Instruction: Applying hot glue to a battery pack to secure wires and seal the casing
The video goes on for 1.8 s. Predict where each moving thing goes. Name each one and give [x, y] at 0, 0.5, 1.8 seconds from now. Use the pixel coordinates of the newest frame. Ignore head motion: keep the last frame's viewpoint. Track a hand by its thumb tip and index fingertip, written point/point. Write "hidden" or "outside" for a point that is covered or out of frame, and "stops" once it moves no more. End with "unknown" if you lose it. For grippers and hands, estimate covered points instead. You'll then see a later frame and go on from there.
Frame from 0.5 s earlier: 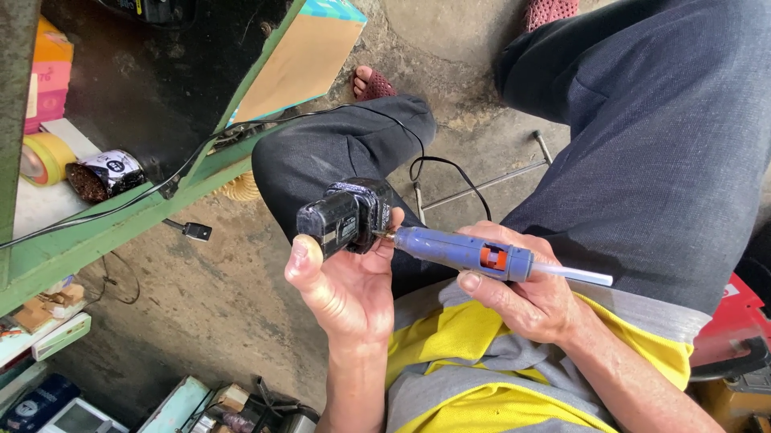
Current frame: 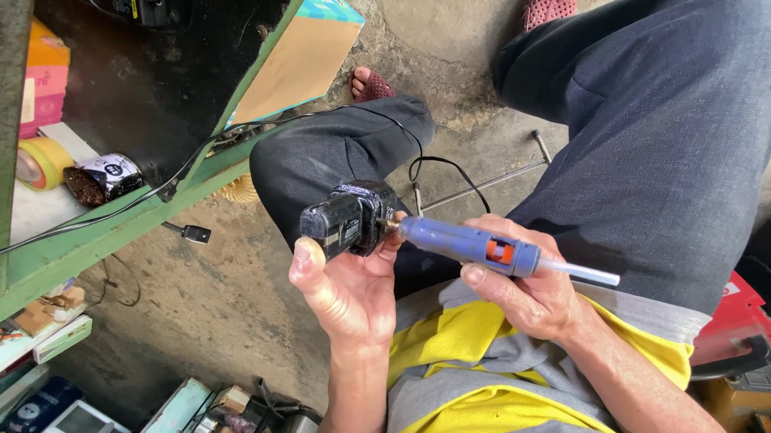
left hand: [301, 243]/[339, 204] [296, 246]/[335, 206] [322, 242]/[336, 223]

